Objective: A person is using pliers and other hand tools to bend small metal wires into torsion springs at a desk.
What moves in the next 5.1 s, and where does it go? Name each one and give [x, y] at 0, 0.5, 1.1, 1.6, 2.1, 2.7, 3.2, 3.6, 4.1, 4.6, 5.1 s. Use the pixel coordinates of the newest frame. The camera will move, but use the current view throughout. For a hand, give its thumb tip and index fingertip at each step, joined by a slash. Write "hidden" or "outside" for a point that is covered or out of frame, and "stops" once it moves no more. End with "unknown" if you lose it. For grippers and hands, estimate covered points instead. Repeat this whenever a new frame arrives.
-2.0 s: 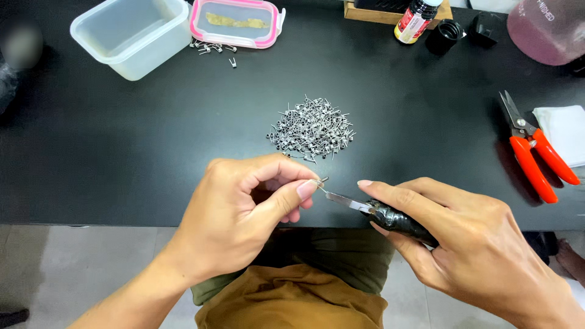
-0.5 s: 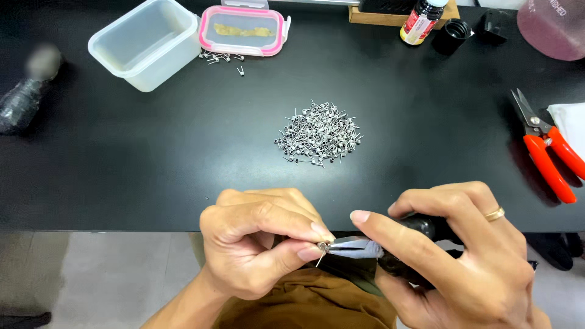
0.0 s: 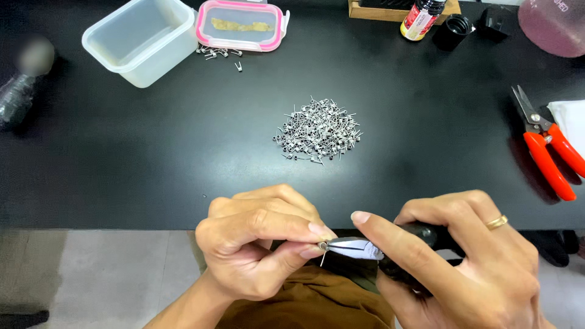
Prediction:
needle-nose pliers with black taped handles: [400, 253] [403, 249] [417, 238] [406, 259] [402, 257] [395, 267] [401, 257] [402, 257] [406, 260] [425, 243] [400, 200]
small metal torsion spring: [324, 248] [324, 242] [315, 248] [318, 257] [317, 259] [314, 268] [323, 261] [324, 260] [322, 267] [325, 259] [357, 214]
left hand: [323, 239]/[320, 234] [319, 229]/[318, 229] [313, 235]/[308, 234] [315, 237]/[309, 242] [310, 239]/[305, 248] [317, 266]/[305, 259] [323, 258]/[315, 252] [325, 256]/[318, 252] [324, 260]/[315, 258] [323, 253]/[317, 249] [326, 237]/[359, 217]
right hand: [397, 230]/[362, 217] [399, 231]/[363, 214] [408, 222]/[381, 198] [407, 244]/[364, 223] [412, 248]/[359, 225] [383, 254]/[344, 242] [401, 233]/[360, 226] [407, 237]/[359, 230] [407, 238]/[362, 230] [386, 236]/[371, 210] [380, 207]/[377, 188]

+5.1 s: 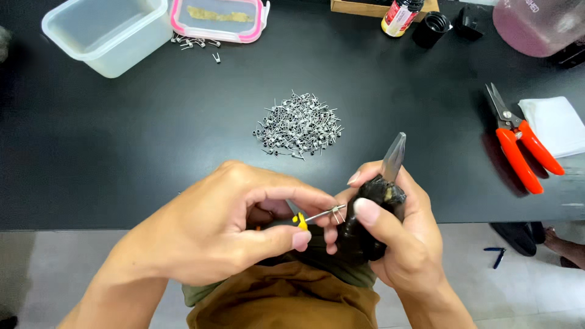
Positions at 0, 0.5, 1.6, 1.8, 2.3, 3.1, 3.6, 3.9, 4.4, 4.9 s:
needle-nose pliers with black taped handles: [379, 196] [413, 180] [393, 236] [393, 237] [389, 232] [388, 237] [388, 232] stops
small black and yellow screwdriver: [300, 221] [289, 180] hidden hidden hidden hidden hidden hidden hidden hidden
small metal torsion spring: [336, 212] [320, 177] [297, 240] [294, 235] [291, 236] [291, 232] [294, 247] [300, 247] [302, 248] [297, 242]
left hand: [305, 236]/[338, 214] [300, 193]/[320, 172] [295, 237]/[290, 229] [293, 233]/[285, 229] [289, 233]/[282, 229] [293, 222]/[284, 221] [295, 240]/[288, 235] [304, 242]/[299, 236] [303, 239]/[299, 236] [301, 232]/[292, 232]
right hand: [360, 205]/[357, 185] [393, 193]/[385, 160] [404, 208]/[350, 205] [390, 204]/[349, 205] [396, 207]/[347, 203] [385, 221]/[348, 203] [387, 208]/[346, 202] [396, 213]/[345, 208] [393, 209]/[343, 210] [389, 214]/[345, 207]

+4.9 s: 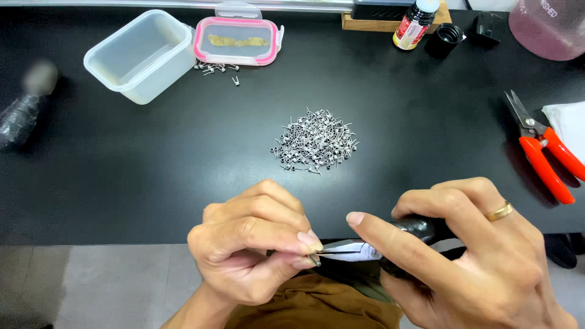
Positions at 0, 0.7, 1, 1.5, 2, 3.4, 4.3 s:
needle-nose pliers with black taped handles: [400, 247] [402, 247] [419, 236] [407, 202] [412, 208] [341, 259] [339, 264]
small black and yellow screwdriver: hidden hidden hidden [328, 226] [310, 201] [298, 187] [294, 201]
small metal torsion spring: [314, 257] [315, 259] [312, 258] [357, 221] [338, 202] [322, 184] [318, 200]
left hand: [316, 247]/[308, 247] [315, 252]/[309, 251] [310, 251]/[304, 250] [334, 240]/[360, 220] [321, 216]/[338, 202] [312, 200]/[320, 187] [308, 215]/[318, 200]
right hand: [404, 228]/[359, 221] [398, 227]/[359, 224] [407, 226]/[371, 213] [368, 209]/[379, 192] [395, 219]/[387, 192] [334, 258]/[312, 243] [333, 269]/[309, 251]

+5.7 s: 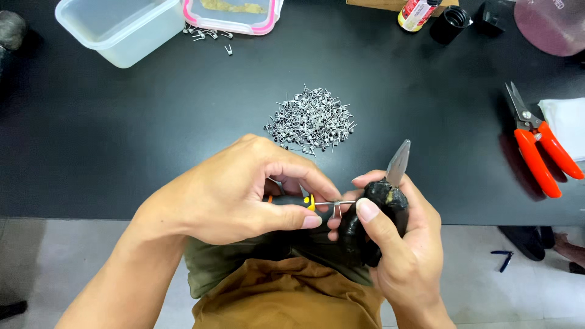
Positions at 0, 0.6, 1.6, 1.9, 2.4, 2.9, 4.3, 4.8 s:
needle-nose pliers with black taped handles: [383, 201] [383, 203] [454, 174] [464, 163] [472, 160] [476, 159] [483, 162] [478, 163]
small black and yellow screwdriver: [309, 203] [309, 207] [201, 158] [217, 139] [244, 151] [246, 159] [236, 141] [230, 154]
small metal torsion spring: [337, 207] [339, 212] [255, 164] [255, 164] [260, 169] hidden [257, 159] [257, 159]
left hand: [318, 219]/[336, 207] [319, 224]/[338, 211] [212, 181]/[235, 138] [242, 164]/[238, 131] [256, 170]/[273, 151] [256, 162]/[280, 155] [249, 156]/[258, 130] [264, 192]/[250, 136]
right hand: [363, 202]/[357, 188] [361, 213]/[357, 192] [428, 167]/[431, 159] [487, 160]/[449, 145] [495, 155]/[458, 142] [494, 154]/[461, 144] [481, 155]/[465, 147] [506, 161]/[462, 147]

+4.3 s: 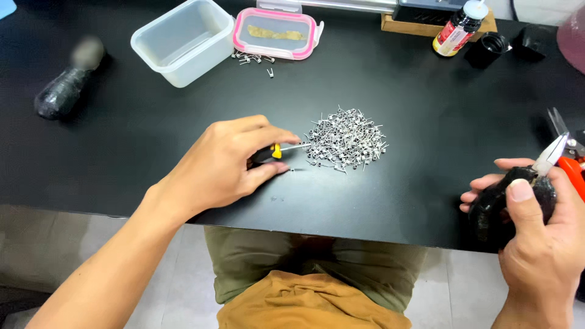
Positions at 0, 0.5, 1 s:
needle-nose pliers with black taped handles: [521, 185] [516, 185] [475, 179]
small black and yellow screwdriver: [275, 152] [268, 164] [270, 150]
left hand: [285, 167]/[295, 143] [297, 200]/[287, 148] [287, 167]/[285, 147]
right hand: [519, 177]/[502, 168] [547, 185]/[499, 169] [451, 188]/[463, 153]

